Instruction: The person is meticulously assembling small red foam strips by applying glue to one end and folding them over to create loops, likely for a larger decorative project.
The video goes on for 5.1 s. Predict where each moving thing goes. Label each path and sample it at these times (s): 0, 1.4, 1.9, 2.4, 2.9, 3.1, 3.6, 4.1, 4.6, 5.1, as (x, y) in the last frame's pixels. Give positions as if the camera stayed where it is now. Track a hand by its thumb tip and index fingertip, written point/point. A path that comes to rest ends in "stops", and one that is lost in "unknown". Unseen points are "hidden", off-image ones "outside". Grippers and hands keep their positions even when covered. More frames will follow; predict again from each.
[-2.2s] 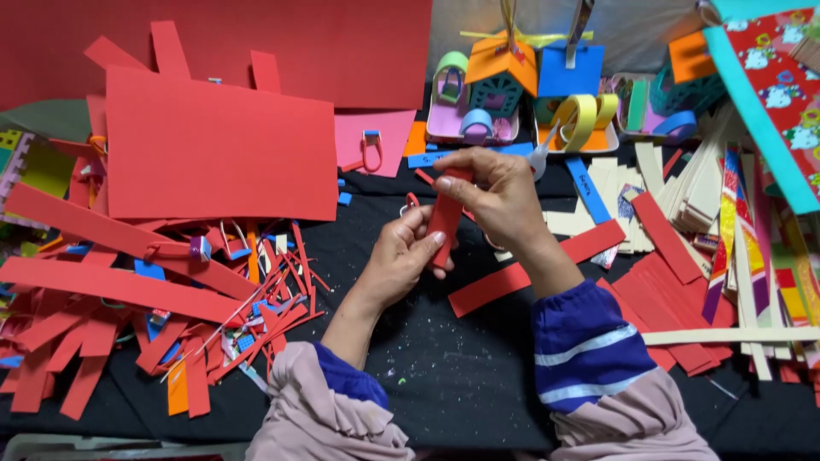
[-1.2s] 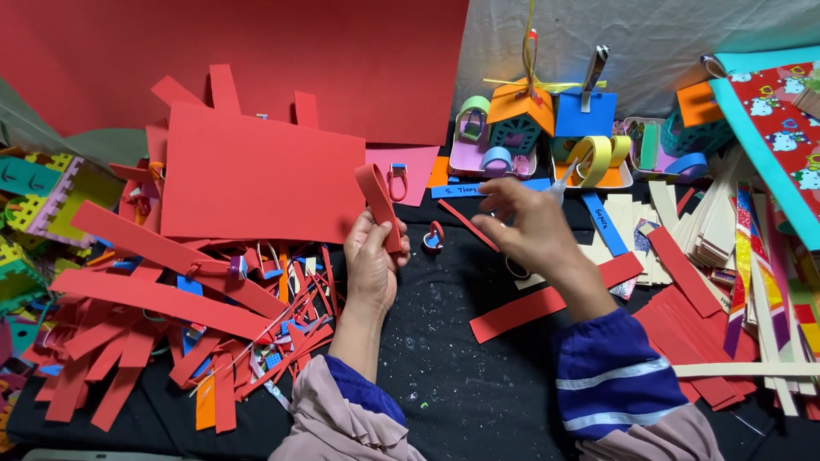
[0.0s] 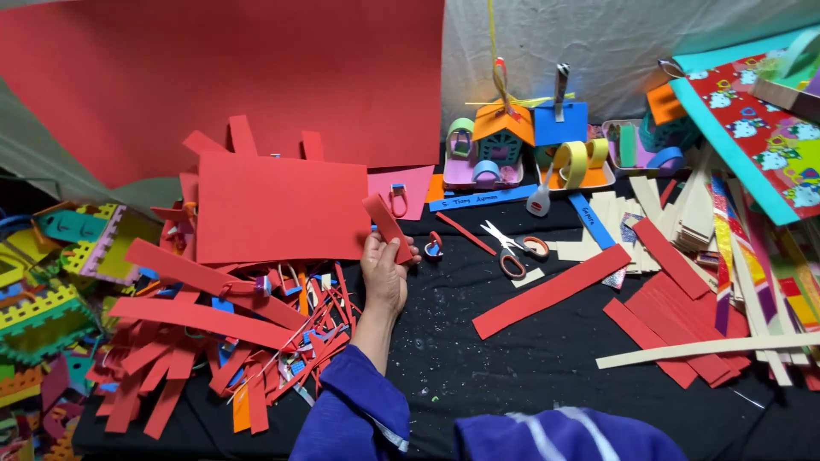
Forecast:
wide red foam strip: (387, 228) (465, 192) (404, 217) (384, 210) (394, 214) stops
thin red foam strip: (465, 233) (465, 233) (465, 233) (462, 223) (473, 214) (472, 217) (484, 220) (486, 237) (486, 236) (486, 230)
left hand: (397, 239)/(391, 231) (410, 259)/(409, 222) (417, 239)/(420, 234) (395, 236)/(398, 236) (399, 238)/(402, 241) stops

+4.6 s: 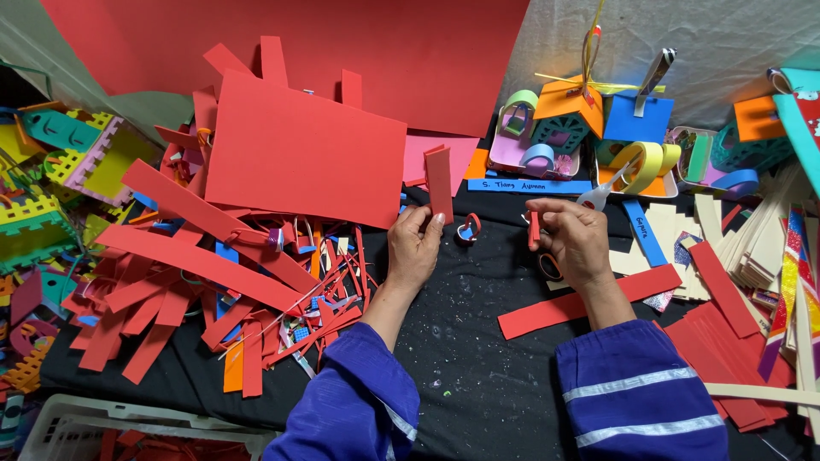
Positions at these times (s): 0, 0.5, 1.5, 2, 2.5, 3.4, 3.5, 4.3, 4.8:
wide red foam strip: (439, 184) (440, 185) (432, 185) (430, 194) (422, 190) (420, 186) (422, 185) (407, 195) (409, 233)
short narrow red foam strip: hidden hidden hidden hidden hidden (448, 285) (451, 289) (490, 271) (505, 210)
long thin white strip: (278, 318) (278, 318) (278, 318) (278, 318) (278, 318) (389, 297) (395, 295) (389, 294) (388, 328)
wide red foam strip: (588, 301) (588, 301) (588, 301) (642, 325) stops
left hand: (440, 215)/(440, 216) (440, 214)/(440, 214) (435, 211)/(436, 213) (436, 216)/(438, 202) (437, 214)/(435, 203) (441, 212)/(432, 202) (442, 211)/(434, 201) (430, 202)/(419, 219) (464, 219)/(461, 209)
right hand: (543, 216)/(530, 204) (534, 212)/(539, 192) (535, 286)/(533, 276) (575, 313)/(561, 324) (342, 283)/(345, 285) (478, 296)/(456, 277) (476, 301)/(459, 280) (502, 281)/(491, 279) (528, 218)/(522, 206)

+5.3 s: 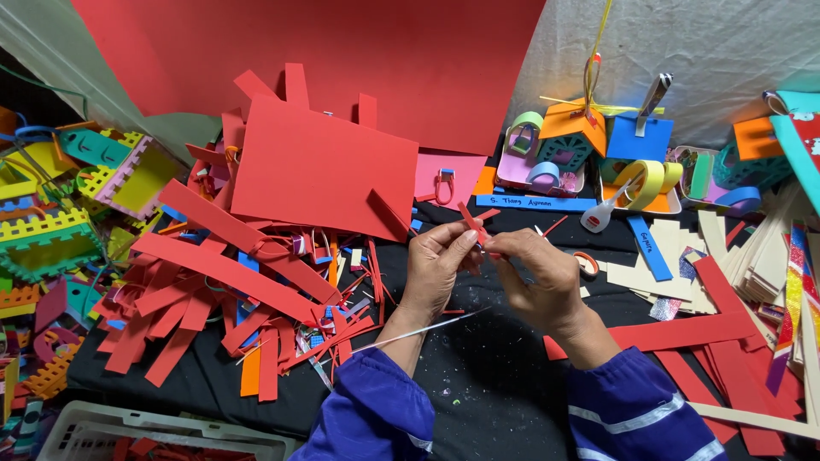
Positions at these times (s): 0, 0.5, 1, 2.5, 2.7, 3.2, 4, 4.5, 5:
short narrow red foam strip: (479, 230) (497, 249) (504, 244) (465, 224) (474, 223) (475, 224) (475, 226) (481, 229) (531, 271)
orange-handled scissors: (570, 256) hidden hidden (556, 254) (564, 257) (574, 236) (520, 230) (508, 231) (583, 221)
long thin white strip: (420, 329) (410, 353) (412, 353) (411, 343) (416, 340) (412, 333) (417, 334) (418, 337) (413, 364)
left hand: (477, 231)/(480, 219) (493, 253)/(503, 253) (507, 254)/(507, 245) (471, 230)/(476, 228) (477, 234)/(485, 226) (474, 234)/(485, 218) (476, 235)/(484, 218) (483, 243)/(487, 225) (523, 278)/(525, 262)
right hand: (491, 250)/(485, 248) (499, 247)/(504, 236) (511, 237)/(516, 223) (561, 280)/(578, 263) (566, 277)/(585, 259) (585, 270)/(589, 220) (520, 256)/(534, 205) (510, 251)/(523, 211) (585, 239)/(592, 209)

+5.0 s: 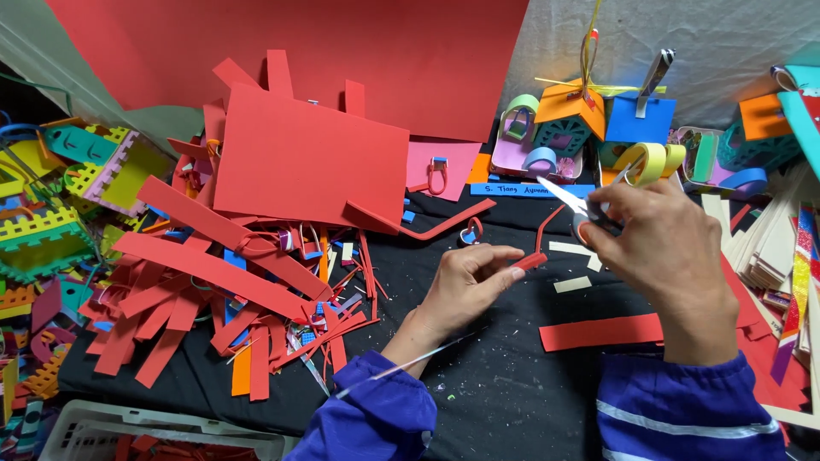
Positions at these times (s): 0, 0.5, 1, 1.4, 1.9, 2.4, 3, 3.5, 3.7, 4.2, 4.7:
wide red foam strip: (420, 237) (420, 237) (420, 237) (420, 237) (420, 237) (420, 237) (419, 239) (412, 241) (419, 246) (423, 244) (422, 218)
short narrow red foam strip: (528, 262) (525, 296) stops
orange-handled scissors: (580, 210) (574, 252) (571, 272) stops
small white glue bottle: (597, 201) (597, 201) (597, 201) (597, 201) (597, 201) (592, 204) (595, 202) (605, 195) (620, 191) (528, 228) (513, 227)
long thin white strip: (402, 366) (374, 334) (350, 344) (293, 379) stops
small red foam loop with blue and white end: (470, 233) (470, 233) (470, 233) (470, 233) (470, 233) (470, 233) (470, 233) (470, 233) (471, 270) stops
left hand: (519, 272)/(521, 255) (394, 202)/(391, 190) (384, 201)/(375, 189) (406, 204)/(396, 192) (434, 216)/(433, 208) (453, 239)/(454, 223) (412, 218)/(402, 228) (387, 213)/(371, 247) (412, 234)/(374, 264) (418, 252)/(408, 278) (445, 283)/(446, 275)
right hand: (583, 229)/(591, 197) (597, 264)/(594, 258) (425, 299)/(412, 293) (297, 322)/(282, 266) (666, 179)/(707, 164) (588, 205)/(623, 187) (592, 207)/(612, 195) (598, 199)/(614, 190) (616, 191)/(628, 182) (530, 230)/(523, 215) (517, 230)/(521, 213)

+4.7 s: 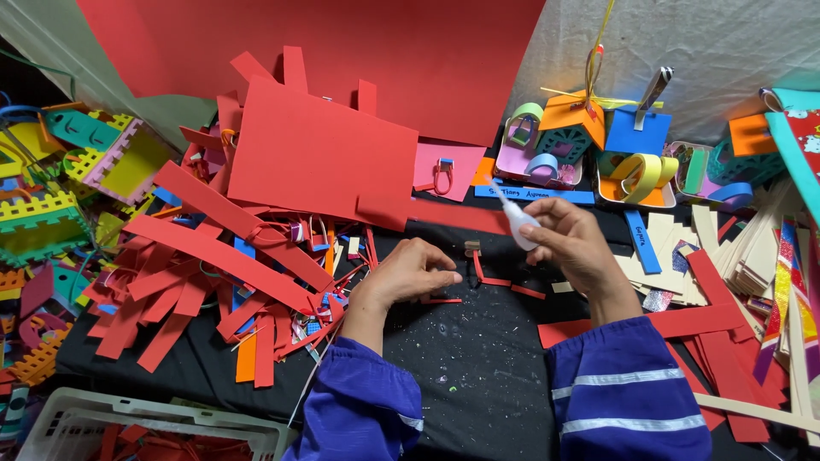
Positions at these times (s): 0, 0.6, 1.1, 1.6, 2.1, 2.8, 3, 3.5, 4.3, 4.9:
wide red foam strip: (434, 213) (430, 205) (450, 218) (460, 225) stops
small white glue bottle: (521, 224) (521, 228) (522, 221) (520, 218) (511, 215) stops
left hand: (452, 277)/(453, 269) (412, 201)/(423, 211) (427, 209)/(435, 223) (437, 211)/(442, 228) (442, 212)/(446, 230) stops
right hand: (523, 229)/(526, 213) (522, 230)/(526, 214) (519, 223)/(522, 193) (521, 218)/(520, 190) (508, 215)/(503, 189) (504, 219)/(498, 193) (500, 221)/(494, 195) (499, 224)/(492, 198) stops

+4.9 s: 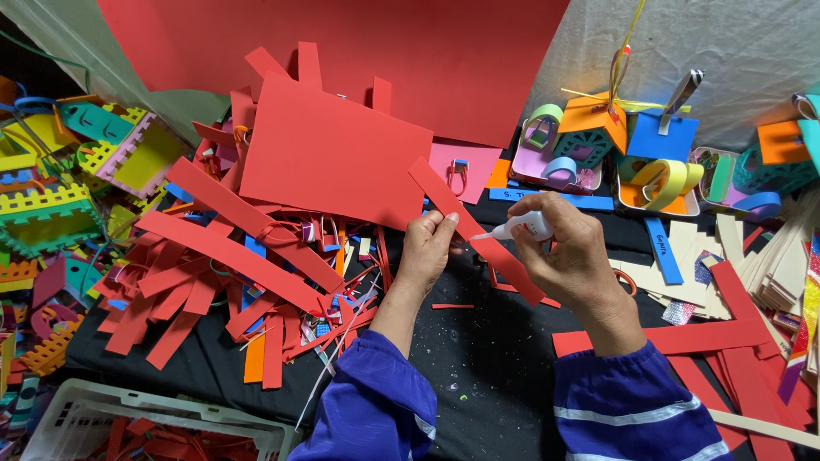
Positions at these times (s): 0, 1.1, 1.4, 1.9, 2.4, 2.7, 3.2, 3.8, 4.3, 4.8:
wide red foam strip: (474, 234) (478, 236) (478, 237) (478, 238) (470, 232) (464, 228) (451, 216) (440, 211) (472, 240) (491, 256)
small white glue bottle: (528, 227) (538, 220) (538, 222) (547, 217) (660, 197) (639, 209) (627, 211) stops
tiny red foam sliver: (452, 306) (452, 306) (452, 306) (452, 306) (452, 306) (452, 306) (452, 306) (449, 306) (472, 268) (496, 247)
left hand: (459, 215)/(463, 233) (459, 214)/(465, 226) (460, 213)/(465, 229) (459, 214)/(464, 229) (446, 213)/(451, 226) (440, 210)/(444, 224) (425, 204)/(430, 221) (414, 202)/(423, 205) (462, 216)/(467, 226) (480, 224)/(486, 231)
right hand: (518, 229)/(510, 208) (529, 222)/(523, 202) (529, 222)/(523, 202) (543, 217)/(545, 198) (649, 207)/(679, 173) (621, 219)/(645, 197) (611, 215)/(643, 203) (463, 316)/(455, 306) (493, 266)/(474, 271) (515, 245)/(504, 241)

